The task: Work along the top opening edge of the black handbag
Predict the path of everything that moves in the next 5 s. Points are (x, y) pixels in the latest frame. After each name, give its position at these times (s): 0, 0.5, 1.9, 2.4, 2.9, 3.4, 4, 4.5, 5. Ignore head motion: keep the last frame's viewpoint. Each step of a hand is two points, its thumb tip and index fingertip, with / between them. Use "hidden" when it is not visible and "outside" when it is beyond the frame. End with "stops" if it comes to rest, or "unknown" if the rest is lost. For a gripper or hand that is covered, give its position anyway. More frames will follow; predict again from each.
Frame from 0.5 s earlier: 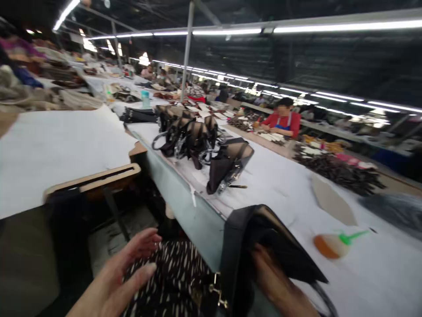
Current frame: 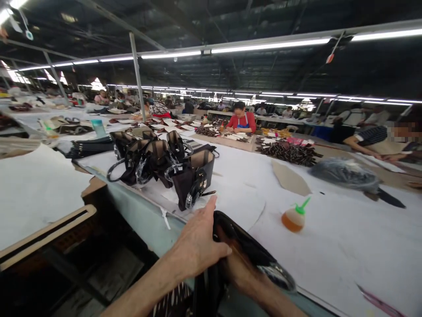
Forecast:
black handbag: (228, 260) (227, 248) (178, 280) outside outside outside (197, 308) (205, 303) (203, 304)
left hand: (225, 249)/(213, 195) (214, 209)/(225, 210) unknown

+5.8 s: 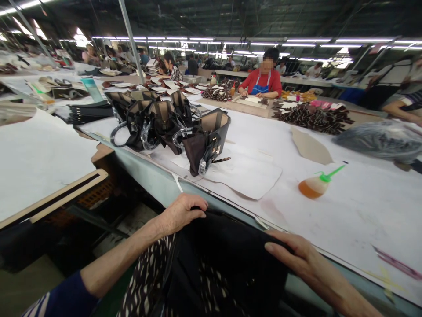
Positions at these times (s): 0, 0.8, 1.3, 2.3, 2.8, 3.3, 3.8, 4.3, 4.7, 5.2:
black handbag: (228, 260) (230, 259) (231, 258) (247, 244) (252, 248) (254, 249) (234, 262) (222, 269) (215, 266) (211, 264)
left hand: (206, 215)/(206, 217) (207, 210)/(202, 212) (210, 212)/(225, 212) (229, 210)/(238, 207) (235, 212)/(242, 203) (236, 213)/(243, 204) (211, 221)/(221, 213) (199, 221)/(213, 222) (196, 227)/(208, 225) (196, 227)/(207, 226)
right hand: (265, 244)/(263, 255) (266, 244)/(269, 257) (270, 240)/(265, 246) (286, 235)/(295, 254) (296, 250)/(279, 225) (299, 233)/(302, 254) (266, 250)/(265, 258) (248, 248)/(250, 259) (239, 236)/(238, 245) (235, 226)/(251, 242)

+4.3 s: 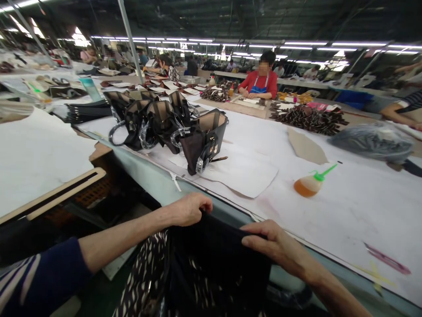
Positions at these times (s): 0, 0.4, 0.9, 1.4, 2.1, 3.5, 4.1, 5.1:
black handbag: (218, 262) (211, 261) (207, 258) (214, 268) (217, 267) (218, 276) (212, 262) (216, 264)
left hand: (196, 217)/(209, 218) (193, 224)/(204, 222) (193, 224)/(204, 222) (200, 229)/(212, 230) (220, 228)/(216, 235) (221, 231)/(220, 238) (197, 229)/(201, 211) (200, 218)/(206, 217)
right hand: (243, 243)/(244, 253) (234, 232)/(233, 240) (230, 222)/(245, 238) (240, 233)/(256, 246) (239, 227)/(254, 245) (226, 236)/(229, 246) (230, 231)/(234, 244) (227, 234)/(226, 224)

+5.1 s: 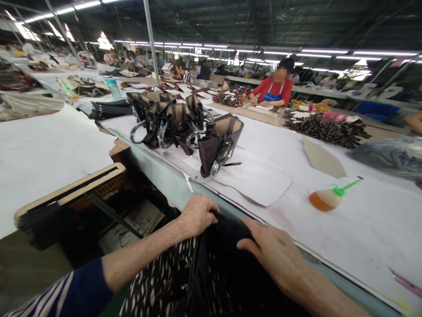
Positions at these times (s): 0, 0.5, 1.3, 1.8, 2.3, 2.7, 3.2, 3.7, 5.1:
black handbag: (231, 269) (230, 263) (202, 268) (204, 264) (208, 269) (209, 269) (209, 269) (207, 270) (198, 283)
left hand: (215, 220)/(220, 221) (202, 230)/(202, 209) (161, 265)/(172, 248) (178, 245)/(183, 240) (200, 228)/(199, 228) (206, 224)/(200, 233) (206, 226)/(205, 237) (190, 265)/(199, 241) (184, 243)/(180, 259)
right hand: (242, 240)/(241, 229) (216, 214)/(218, 222) (217, 219)/(228, 222) (220, 221)/(231, 221) (221, 222)/(231, 225) (217, 225)/(230, 228) (213, 222)/(222, 227) (218, 223)/(227, 230) (190, 240)/(191, 242)

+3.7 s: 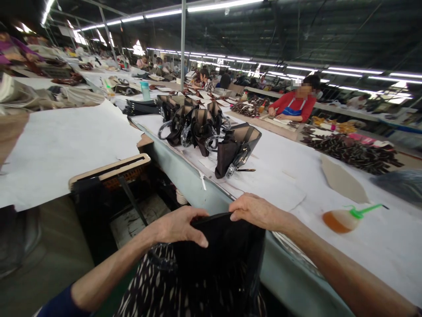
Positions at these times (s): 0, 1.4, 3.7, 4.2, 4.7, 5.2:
black handbag: (221, 251) (213, 260) (252, 197) (258, 206) (239, 234) (241, 242)
left hand: (209, 242)/(215, 227) (202, 226)/(197, 239) unknown
right hand: (233, 216)/(240, 223) (207, 225)/(207, 227) (294, 194)/(284, 192) (276, 251)/(258, 227) (277, 312)/(266, 305) (274, 242)/(275, 216)

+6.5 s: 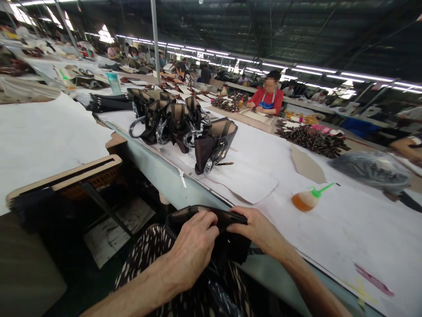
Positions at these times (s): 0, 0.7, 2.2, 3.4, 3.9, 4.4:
left hand: (213, 233)/(217, 242) (206, 232)/(228, 230) (218, 233)/(225, 241) (210, 210)/(208, 218) (211, 209)/(209, 216) (211, 208)/(209, 215)
right hand: (229, 227)/(230, 224) (233, 237)/(227, 217) (231, 230)/(226, 222) (229, 217)/(225, 222) stops

